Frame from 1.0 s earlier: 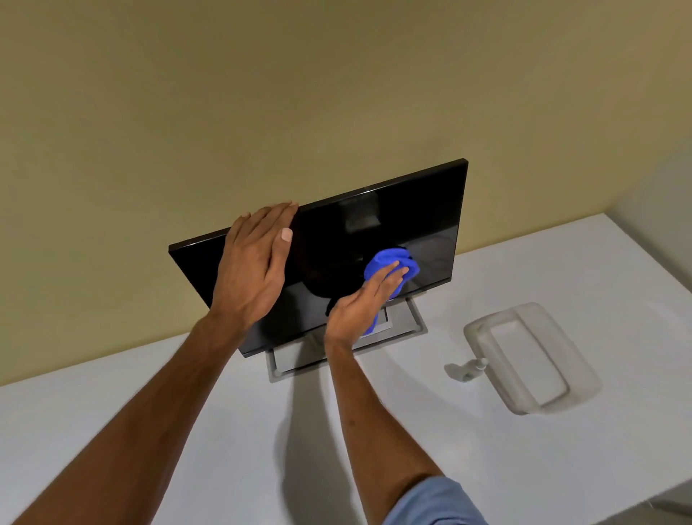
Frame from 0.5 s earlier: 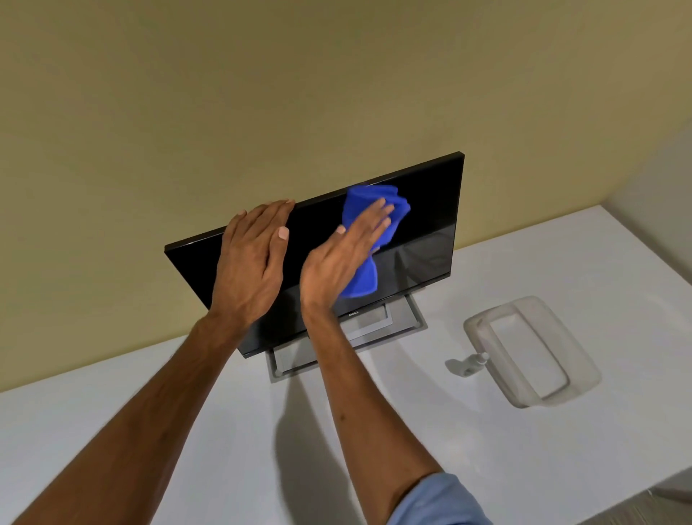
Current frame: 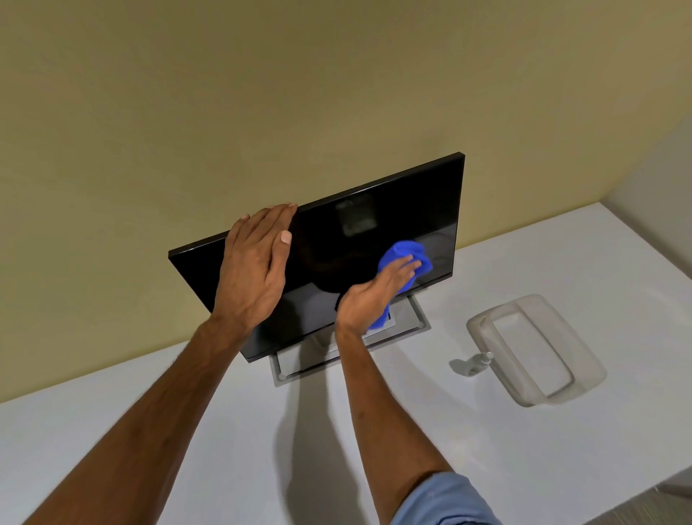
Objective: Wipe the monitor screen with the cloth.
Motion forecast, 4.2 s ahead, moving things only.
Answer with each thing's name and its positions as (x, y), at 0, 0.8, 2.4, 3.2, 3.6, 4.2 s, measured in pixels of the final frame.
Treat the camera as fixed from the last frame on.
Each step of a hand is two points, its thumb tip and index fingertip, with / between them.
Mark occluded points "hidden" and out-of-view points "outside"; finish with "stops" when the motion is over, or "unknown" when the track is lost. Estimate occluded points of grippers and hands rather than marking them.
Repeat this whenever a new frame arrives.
blue cloth: (401, 273) (411, 222) (447, 224) (448, 256) (424, 287) (325, 330)
right hand: (372, 279)/(400, 271) (393, 249)/(426, 208) (423, 239)/(451, 207) (427, 273)/(449, 247) (428, 271)/(417, 293) (318, 349)/(339, 313)

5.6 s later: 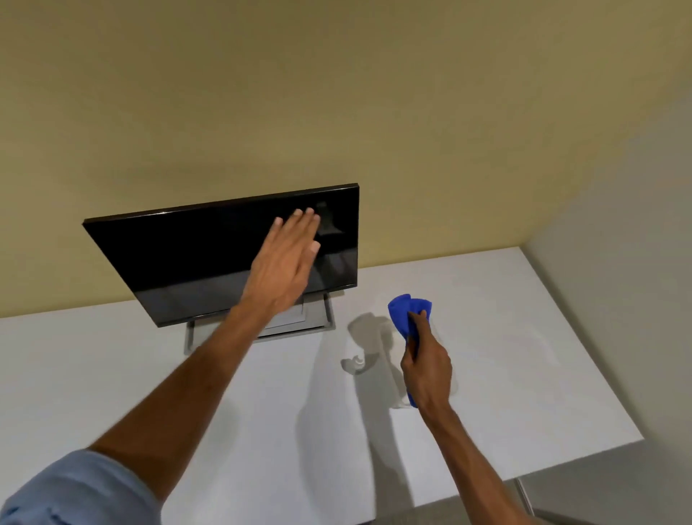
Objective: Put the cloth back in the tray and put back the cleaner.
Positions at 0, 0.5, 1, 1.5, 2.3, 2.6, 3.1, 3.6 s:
blue cloth: (412, 330) (409, 343) (403, 355) stops
small white cleaner spray bottle: (356, 364) (356, 364) (356, 364) (356, 364) (356, 364) (391, 334) (432, 344) (433, 347)
left hand: (313, 242)/(312, 217) (392, 336)/(395, 329) (392, 347)/(390, 344) (389, 331)/(390, 306) (347, 377)/(327, 352) stops
right hand: (416, 345)/(413, 317) (393, 349)/(398, 336) (404, 380)/(403, 374) (413, 355)/(407, 347) (359, 363)/(359, 354) (389, 341)/(392, 328) (433, 342)/(434, 338) (429, 347)/(434, 336)

